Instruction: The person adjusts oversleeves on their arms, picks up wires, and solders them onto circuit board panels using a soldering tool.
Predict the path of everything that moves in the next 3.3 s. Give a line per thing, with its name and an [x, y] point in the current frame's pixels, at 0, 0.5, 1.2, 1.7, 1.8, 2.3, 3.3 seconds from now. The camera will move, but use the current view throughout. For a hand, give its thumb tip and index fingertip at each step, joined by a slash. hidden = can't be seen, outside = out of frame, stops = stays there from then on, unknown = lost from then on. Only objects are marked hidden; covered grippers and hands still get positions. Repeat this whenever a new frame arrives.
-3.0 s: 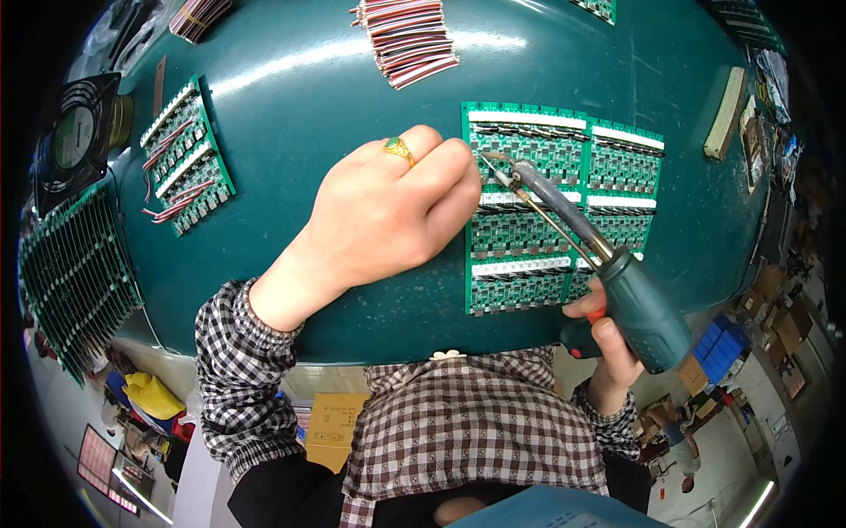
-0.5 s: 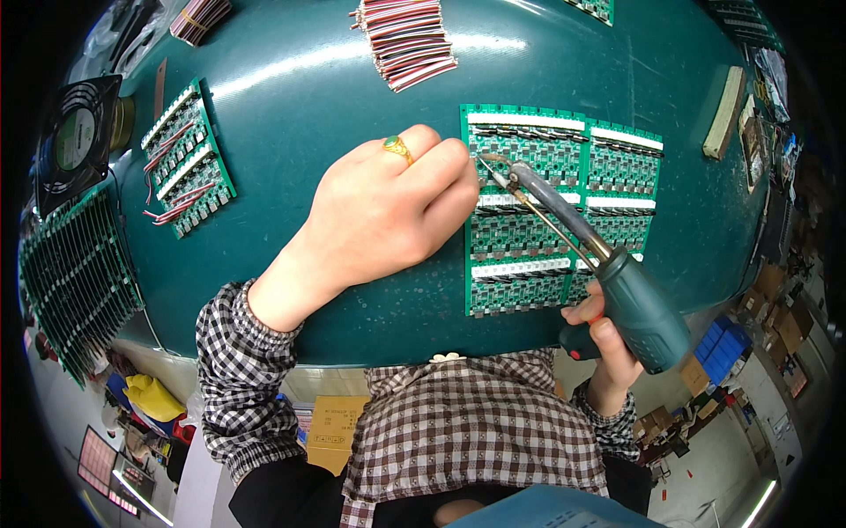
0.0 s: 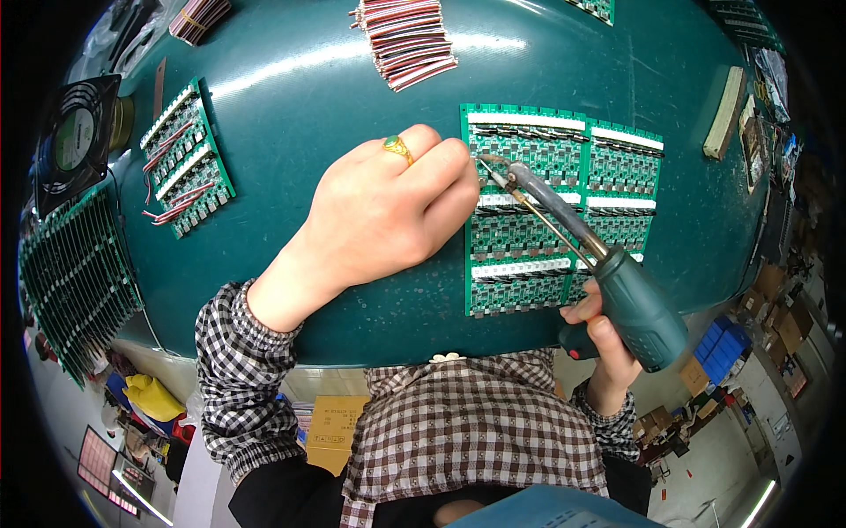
left hand: [438, 187]/[460, 167] [437, 189]/[460, 169] [438, 189]/[461, 169] [439, 188]/[461, 172] [439, 189]/[461, 172] [441, 191]/[464, 171] [450, 163]/[447, 153]

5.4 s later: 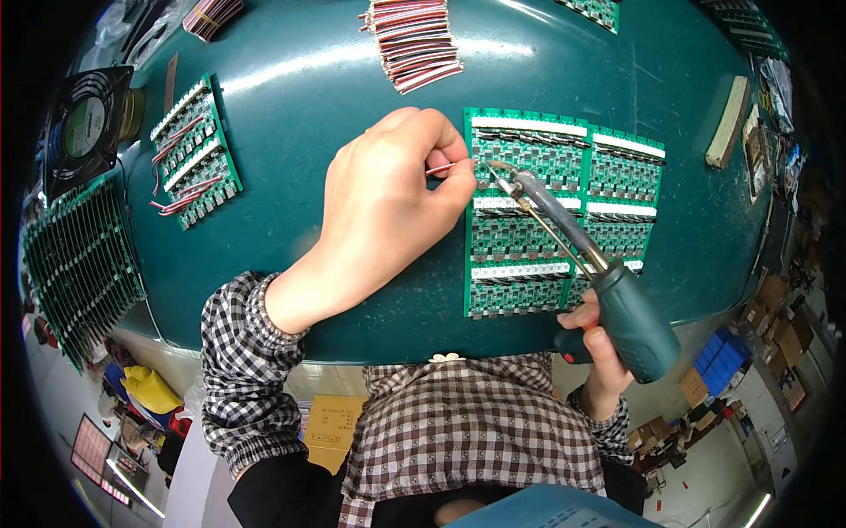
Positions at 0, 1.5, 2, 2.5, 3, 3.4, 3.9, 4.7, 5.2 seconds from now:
teal soldering gun: [613, 285] [614, 284] [637, 283] [738, 198] [721, 168] [729, 167] [730, 171] [719, 281] [704, 283]
short red-white-black wire: hidden hidden hidden hidden hidden hidden hidden [384, 156] [416, 173]
left hand: [455, 161]/[449, 157] [456, 161]/[446, 157] [452, 162]/[446, 158] [402, 131]/[403, 111] [434, 95]/[420, 91] [442, 70]/[426, 58] [417, 69]/[408, 57] [380, 159]/[364, 149] [407, 180]/[411, 163]
right hand: [583, 334]/[592, 287] [586, 332]/[591, 287] [621, 329]/[607, 290] [747, 225]/[710, 203] [725, 186]/[698, 173] [731, 180]/[705, 171] [733, 177]/[707, 168] [717, 307]/[691, 279] [702, 319]/[673, 283]

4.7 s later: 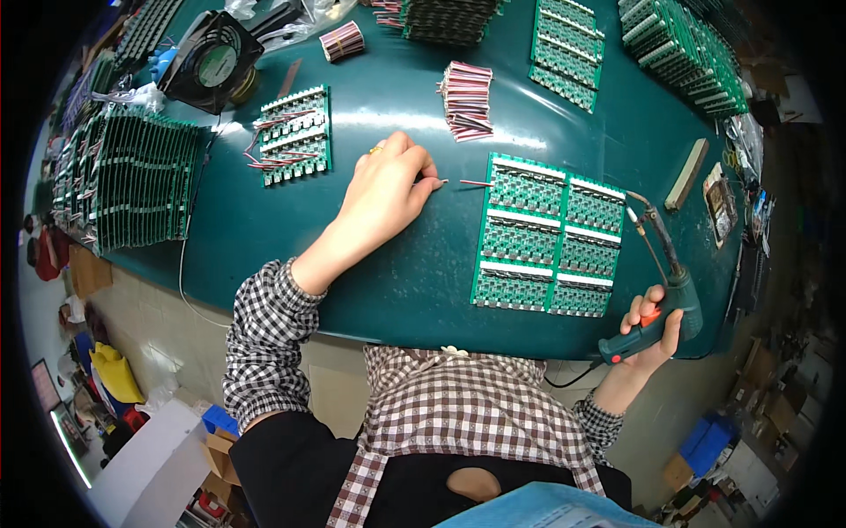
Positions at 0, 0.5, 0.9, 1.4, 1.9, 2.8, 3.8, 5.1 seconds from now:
teal soldering gun: [679, 288] [665, 287] [651, 283] [646, 276] [639, 276] [609, 281] [601, 288] [597, 282]
short red-white-black wire: [435, 180] [459, 186] [477, 184] hidden hidden hidden hidden hidden
left hand: [432, 182]/[423, 172] [455, 187]/[457, 180] [466, 194]/[470, 184] [480, 201]/[499, 188] [480, 213]/[499, 198] [477, 208]/[496, 197] stops
right hand: [681, 309]/[655, 291] [667, 315]/[640, 293] [656, 312]/[627, 292] [648, 305]/[623, 282] [632, 306]/[620, 278] [597, 310]/[591, 289] [578, 319]/[588, 293] [569, 315]/[591, 285]

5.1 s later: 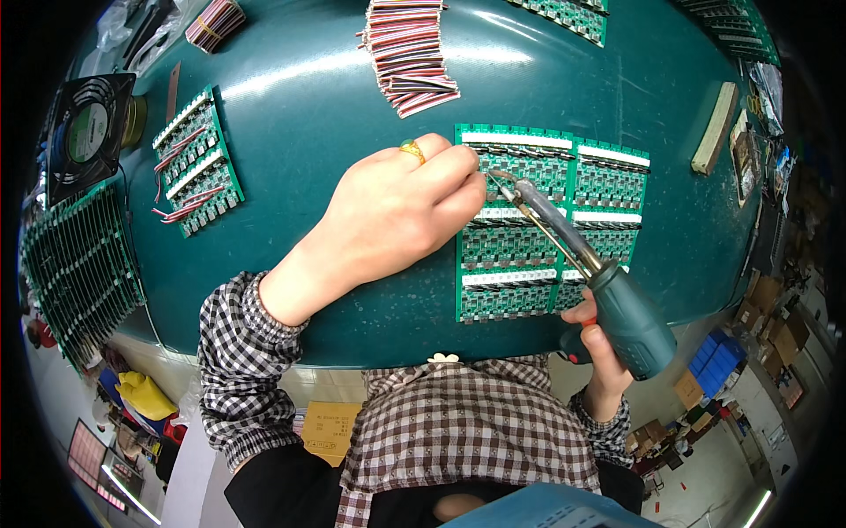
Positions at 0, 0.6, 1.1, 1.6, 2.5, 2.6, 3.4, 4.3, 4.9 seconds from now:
teal soldering gun: [609, 284] [613, 283] [607, 281] [614, 281] [651, 260] [653, 258] [677, 279] [781, 261] [745, 289]
right hand: [573, 331]/[602, 281] [572, 330]/[599, 284] [573, 325]/[598, 281] [589, 322]/[596, 281] [639, 291]/[607, 293] [643, 291]/[612, 292] [668, 298]/[644, 276] [769, 269]/[757, 254] [729, 313]/[713, 276]

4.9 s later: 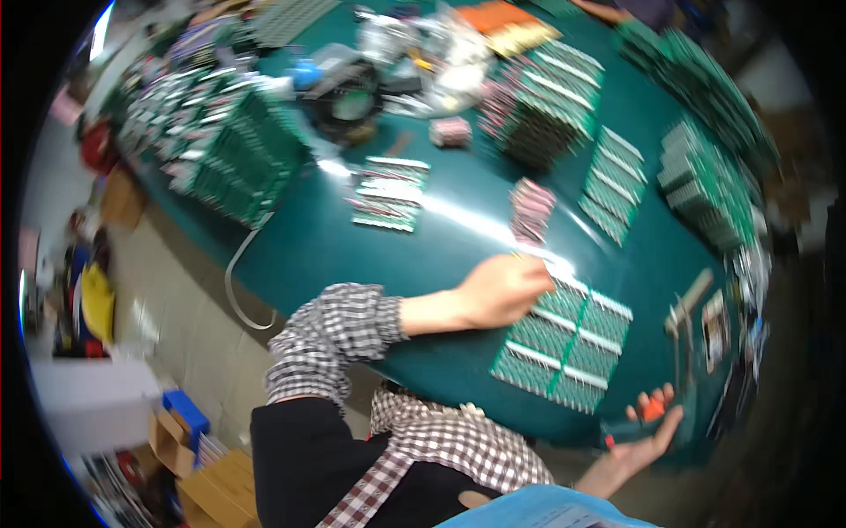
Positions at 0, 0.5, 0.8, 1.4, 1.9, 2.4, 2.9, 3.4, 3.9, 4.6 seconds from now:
teal soldering gun: [694, 389] [635, 378] [628, 372] [630, 374] [613, 383] [611, 381] [607, 381] [602, 378] stops
left hand: [531, 297]/[543, 290] [586, 289]/[590, 290] [582, 282]/[586, 289] [521, 290]/[539, 275] [509, 297]/[530, 291] [512, 302]/[532, 291] [510, 301]/[529, 294] [512, 293]/[530, 290] [509, 306]/[529, 296] [510, 304]/[529, 297]
right hand: [681, 407]/[669, 387] [630, 399]/[609, 379] [622, 397]/[600, 375] [628, 399]/[608, 379] [606, 403]/[595, 385] [606, 401]/[593, 384] [602, 399]/[589, 386] [592, 399]/[587, 383] [591, 396]/[584, 385] [585, 394]/[580, 384]

